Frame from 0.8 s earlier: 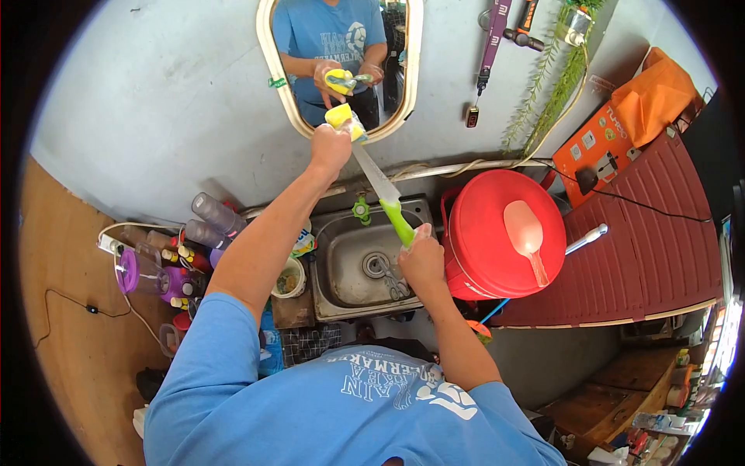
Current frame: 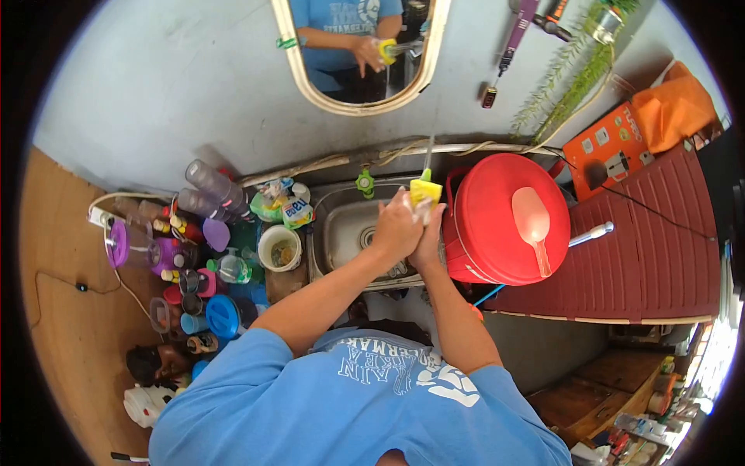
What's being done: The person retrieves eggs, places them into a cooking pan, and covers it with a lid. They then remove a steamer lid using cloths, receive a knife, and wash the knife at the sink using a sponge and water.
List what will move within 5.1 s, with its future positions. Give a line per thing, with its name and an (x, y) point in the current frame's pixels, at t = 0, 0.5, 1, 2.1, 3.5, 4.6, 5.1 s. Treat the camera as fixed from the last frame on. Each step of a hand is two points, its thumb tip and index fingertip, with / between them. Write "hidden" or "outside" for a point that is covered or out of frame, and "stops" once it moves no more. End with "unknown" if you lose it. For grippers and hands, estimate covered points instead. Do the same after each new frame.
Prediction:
green-handled knife: (428, 167) (433, 167) (437, 194) (381, 233) (389, 235) stops
yellow sponge: (425, 193) (420, 196) (370, 240) hidden (288, 238) stops
left hand: (426, 206)/(412, 197) (416, 208)/(404, 199) (348, 248)/(348, 234) (374, 177)/(365, 195) (377, 204)/(381, 210) (381, 207)/(383, 211) (372, 208)/(373, 211)
right hand: (445, 206)/(411, 196) (433, 200)/(406, 187) (435, 221)/(403, 234) (391, 262)/(391, 264) (397, 254)/(399, 263) stops

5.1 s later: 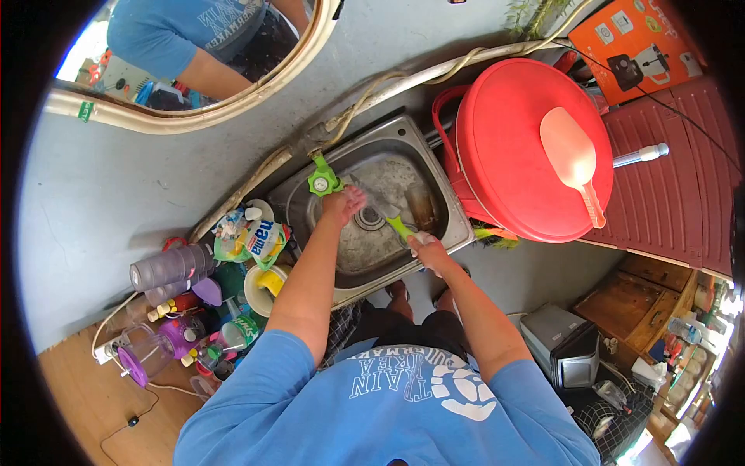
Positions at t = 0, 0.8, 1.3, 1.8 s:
green-handled knife: (388, 213) (378, 208) (360, 202) (323, 199)
left hand: (351, 185)/(354, 188) (356, 187)/(354, 187) (322, 186)/(329, 187) (287, 204)/(297, 204)
right hand: (408, 237)/(412, 246) (402, 238)/(406, 249) (401, 222)/(399, 225) (370, 188)/(365, 192)

